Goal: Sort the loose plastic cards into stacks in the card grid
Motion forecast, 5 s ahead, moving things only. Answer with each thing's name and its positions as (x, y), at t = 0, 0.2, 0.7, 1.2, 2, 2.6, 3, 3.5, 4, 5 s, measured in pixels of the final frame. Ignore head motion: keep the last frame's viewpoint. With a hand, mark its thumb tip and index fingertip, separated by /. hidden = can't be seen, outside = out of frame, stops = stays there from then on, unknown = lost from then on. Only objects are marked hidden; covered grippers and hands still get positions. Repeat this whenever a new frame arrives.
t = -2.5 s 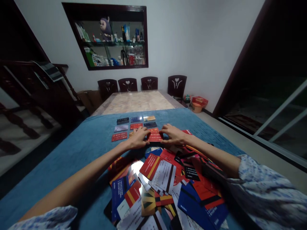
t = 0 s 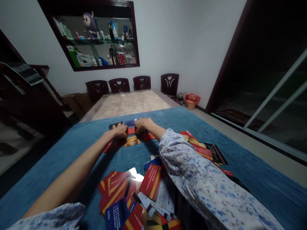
black card with white text: hidden hidden hidden (220, 179) (220, 179) (224, 181) (214, 176) (198, 167) (193, 163) (192, 153)
left hand: (124, 136)/(127, 133) (124, 136)/(127, 132) (124, 136)/(126, 132) (126, 135)/(129, 129) (163, 144)/(169, 139) (213, 180)/(225, 177) (209, 181)/(218, 177) (192, 172)/(198, 167) (189, 168)/(189, 166) (185, 155)/(187, 156)
right hand: (138, 133)/(138, 132) (138, 133)/(137, 130) (149, 127)/(149, 125) (171, 129)/(170, 131) (205, 143)/(205, 145) (225, 167)/(222, 167) (222, 174)/(217, 172) (211, 180)/(201, 165) (205, 173)/(197, 163) (207, 157)/(201, 157)

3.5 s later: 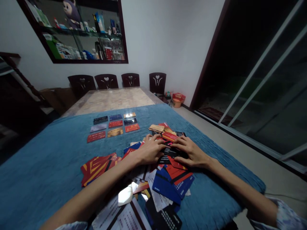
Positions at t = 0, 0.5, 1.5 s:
black card with white text: (170, 151) (167, 149) (166, 141)
left hand: (162, 154)/(168, 150) (160, 150)/(162, 150) (157, 141)/(160, 142)
right hand: (175, 158)/(169, 148) (171, 153)/(166, 147) (173, 141)/(170, 142)

